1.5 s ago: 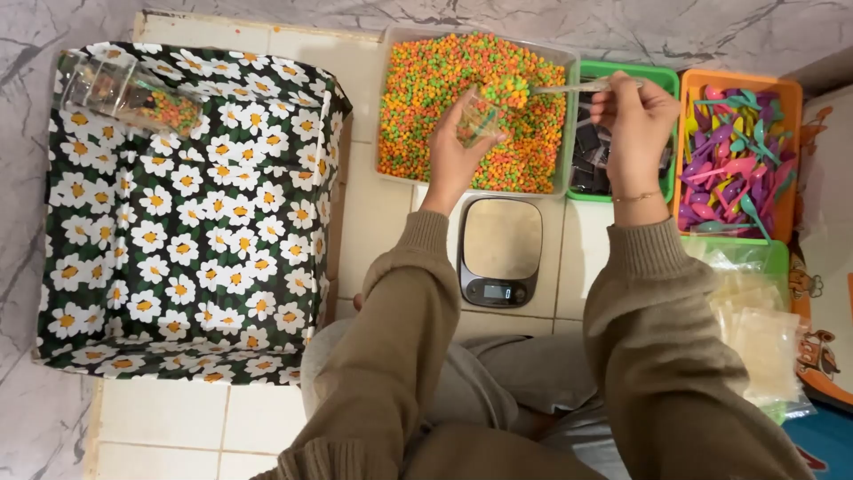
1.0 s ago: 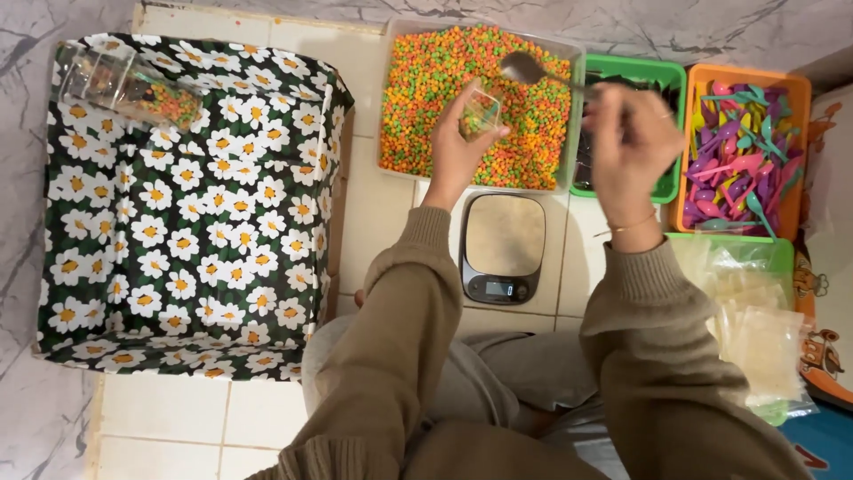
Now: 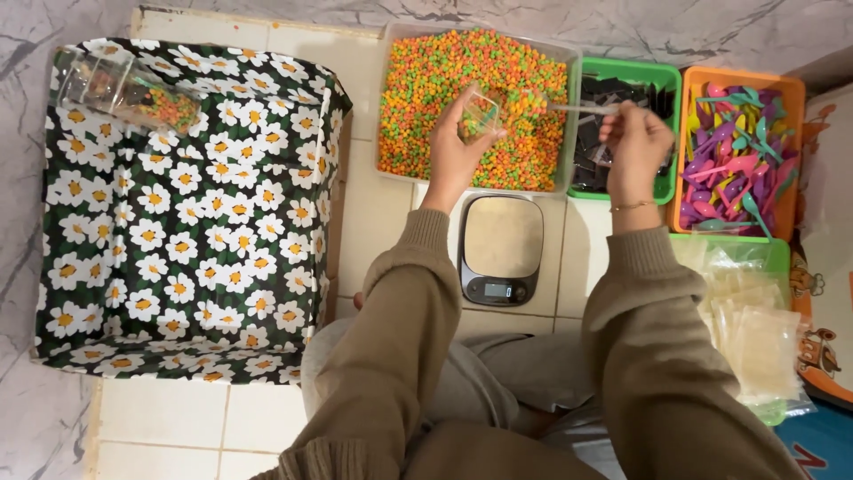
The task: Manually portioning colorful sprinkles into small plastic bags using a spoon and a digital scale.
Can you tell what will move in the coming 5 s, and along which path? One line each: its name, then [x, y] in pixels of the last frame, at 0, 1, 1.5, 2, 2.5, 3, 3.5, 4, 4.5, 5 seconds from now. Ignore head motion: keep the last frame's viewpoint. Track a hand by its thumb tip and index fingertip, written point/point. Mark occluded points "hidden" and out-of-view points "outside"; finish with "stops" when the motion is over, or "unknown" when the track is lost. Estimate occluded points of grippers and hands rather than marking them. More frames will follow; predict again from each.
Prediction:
metal spoon: [562, 107] [499, 111] [557, 123] [560, 122] [547, 81] [560, 105] [599, 243] stops
small clear bag of sprinkles: [478, 116] [478, 114] [477, 115] [478, 116] [478, 114] [477, 115] [494, 119] [566, 128] [583, 142] [589, 144]
left hand: [502, 136]/[476, 85] [503, 134]/[478, 79] [505, 133]/[473, 78] [504, 135]/[475, 81] [501, 137]/[474, 84] [504, 132]/[472, 81] [527, 138]/[483, 73] [546, 146]/[531, 83] [518, 149]/[528, 131] [527, 148]/[535, 131]
right hand: [630, 106]/[618, 113] [533, 115]/[529, 111] [603, 118]/[588, 129] [618, 121]/[605, 131] [626, 75]/[607, 84] [620, 109]/[605, 116] [552, 138]/[554, 119] [632, 131]/[639, 118] [655, 159]/[661, 147] [653, 158]/[675, 142]

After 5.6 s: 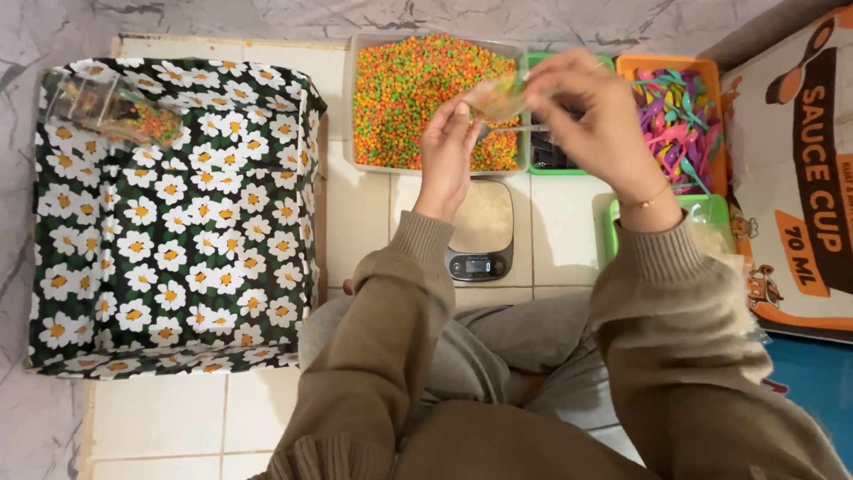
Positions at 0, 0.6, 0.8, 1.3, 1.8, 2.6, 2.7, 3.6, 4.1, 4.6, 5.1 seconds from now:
metal spoon: [520, 128] [520, 128] [520, 128] [513, 131] [510, 132] [519, 110] [529, 95] [515, 98] [513, 138] stops
small clear bag of sprinkles: [498, 97] [505, 85] [497, 85] [482, 114] [455, 112] [453, 116] [454, 116] [453, 102] [467, 99] [507, 113] [485, 214]
left hand: [464, 110]/[469, 97] [498, 116]/[473, 73] [551, 149]/[474, 64] [503, 132]/[472, 75] [478, 128]/[441, 73] [472, 130]/[440, 79] [472, 129]/[439, 80] [480, 115]/[436, 61] [494, 112]/[447, 56] [439, 115]/[433, 90] [441, 211]/[446, 215]
right hand: [533, 103]/[526, 96] [546, 57]/[550, 58] [528, 82]/[528, 70] [481, 111]/[490, 97] [537, 138]/[556, 132] [569, 109]/[563, 111] [583, 94]/[576, 92] [567, 102]/[558, 106] [488, 136]/[491, 105] [533, 131]/[538, 124] [509, 225]/[517, 226]

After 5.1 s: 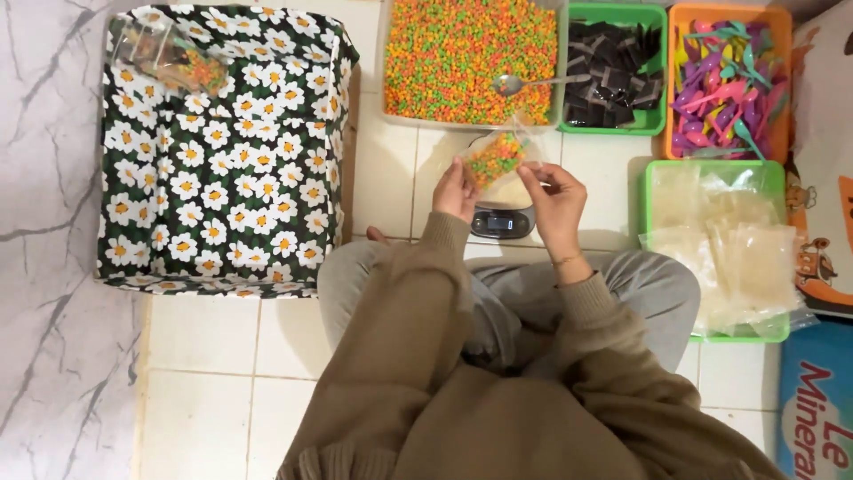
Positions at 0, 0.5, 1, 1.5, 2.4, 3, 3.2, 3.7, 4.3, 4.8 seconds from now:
small clear bag of sprinkles: [496, 157] [496, 170] [495, 175] [498, 172] [498, 173] [495, 179] [518, 174] [516, 164] [514, 138] [524, 147]
small dark sachet: hidden hidden hidden hidden hidden hidden hidden hidden [591, 86] [579, 103]
left hand: [456, 156]/[462, 161] [457, 160]/[455, 162] [458, 172]/[454, 168] [443, 169]/[440, 166] [415, 171]/[418, 164] [448, 164]/[434, 159] [529, 214]/[496, 130] [548, 178]/[512, 124] [537, 156]/[507, 105] [548, 159]/[514, 110]
right hand: [517, 168]/[525, 169] [540, 179]/[542, 179] [537, 183]/[538, 184] [539, 181]/[545, 185] [572, 177]/[570, 181] [534, 179]/[536, 180] [543, 170]/[547, 168] [642, 103]/[635, 101] [586, 92]/[590, 77] [590, 110]/[608, 96]

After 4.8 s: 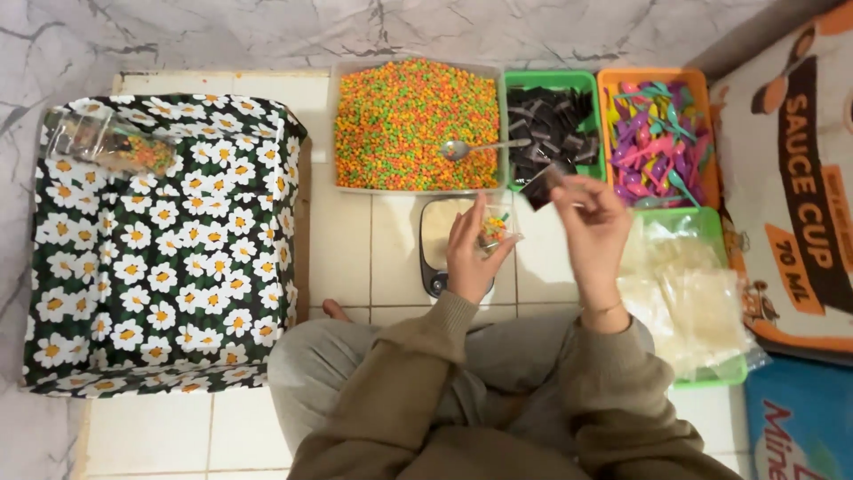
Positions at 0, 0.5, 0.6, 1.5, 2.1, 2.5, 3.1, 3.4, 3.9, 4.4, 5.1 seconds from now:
small clear bag of sprinkles: [493, 228] [525, 291] [531, 305] [557, 325] [557, 334] [562, 348] [566, 356] [567, 364] [560, 380] [562, 379] [550, 381]
small dark sachet: [541, 188] [529, 294] [533, 302] [549, 316] [562, 326] [563, 339] [569, 351] hidden hidden hidden hidden
left hand: [518, 237]/[480, 194] [548, 298]/[517, 257] [554, 308]/[526, 270] [573, 329]/[548, 287] [548, 315]/[545, 308] [552, 331]/[545, 322] [575, 348]/[576, 336] [569, 349]/[570, 342] [566, 358]/[566, 354] [564, 365]/[571, 354] [557, 368]/[559, 359]
right hand: [553, 194]/[568, 181] [543, 301]/[547, 296] [545, 311]/[544, 306] [564, 331]/[559, 330] [599, 341]/[600, 297] [578, 337]/[587, 326] [582, 346]/[584, 341] [581, 346]/[581, 343] [575, 361]/[579, 356] [589, 363]/[590, 355] [563, 363]/[569, 356]

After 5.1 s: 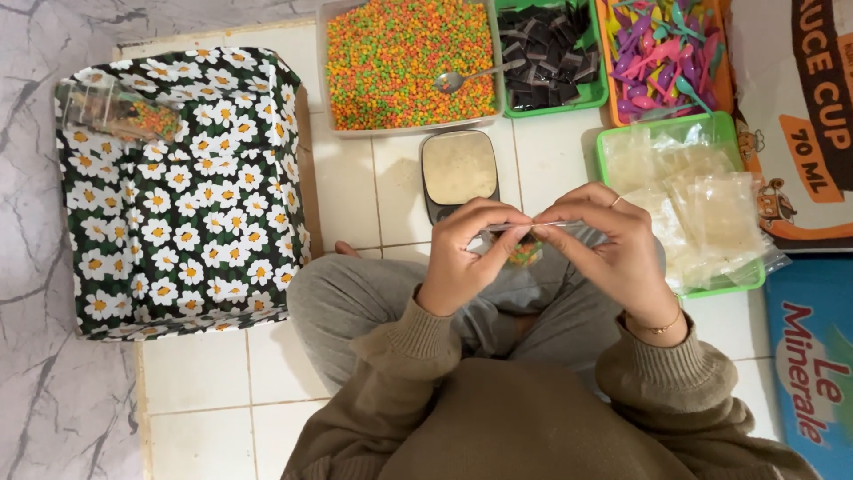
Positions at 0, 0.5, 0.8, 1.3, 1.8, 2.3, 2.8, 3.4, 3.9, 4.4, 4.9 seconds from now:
small clear bag of sprinkles: [524, 244] [425, 190] [308, 148] [139, 143] [127, 138] [125, 131] [144, 123] stops
empty clear plastic bag: hidden hidden hidden hidden hidden hidden hidden [720, 223] [693, 221] [716, 216] [610, 268]
left hand: [527, 229]/[528, 220] [471, 218]/[398, 185] [318, 174]/[289, 150] [135, 149]/[126, 146] [121, 138]/[111, 137] [163, 145]/[123, 141] [175, 150]/[148, 159] [314, 243]/[328, 256] [433, 286]/[440, 310] [520, 291]/[522, 288] [564, 230]/[566, 208]
right hand: [537, 231]/[541, 221] [432, 204]/[433, 198] [304, 211]/[296, 190] [371, 251]/[360, 238] [374, 253]/[365, 244] [376, 253]/[365, 244] [385, 238]/[377, 229] [697, 214]/[701, 210] [691, 233]/[737, 225] [760, 230]/[775, 231] [636, 253]/[621, 235]

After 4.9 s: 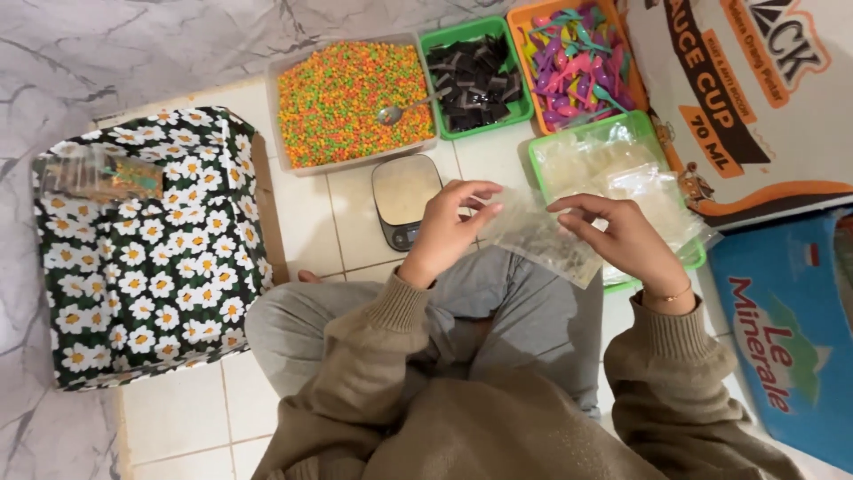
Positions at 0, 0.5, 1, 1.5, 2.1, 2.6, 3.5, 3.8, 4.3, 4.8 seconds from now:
empty clear plastic bag: [544, 235] [520, 231] [478, 213] [482, 211] [471, 197] [500, 186] [506, 173] [509, 172] [502, 141] [495, 134]
small teal plastic spoon: [606, 97] [606, 97] [606, 97] [606, 97] [606, 97] [606, 97] [606, 97] [606, 97] [610, 96] [594, 119]
left hand: [501, 208]/[501, 190] [471, 223]/[478, 213] [485, 220]/[482, 213] [486, 219]/[484, 217] [488, 214]/[481, 211] [505, 223]/[499, 146] [507, 194]/[507, 137] [515, 195]/[519, 141] [514, 164]/[508, 112] [509, 154]/[493, 105]
right hand: [563, 218]/[548, 205] [527, 213]/[512, 202] [479, 237]/[486, 206] [490, 238]/[492, 213] [485, 210]/[485, 206] [506, 194]/[504, 187] [514, 175]/[517, 171] [517, 173]/[521, 171] [622, 107]/[623, 102] [621, 105]/[633, 108]

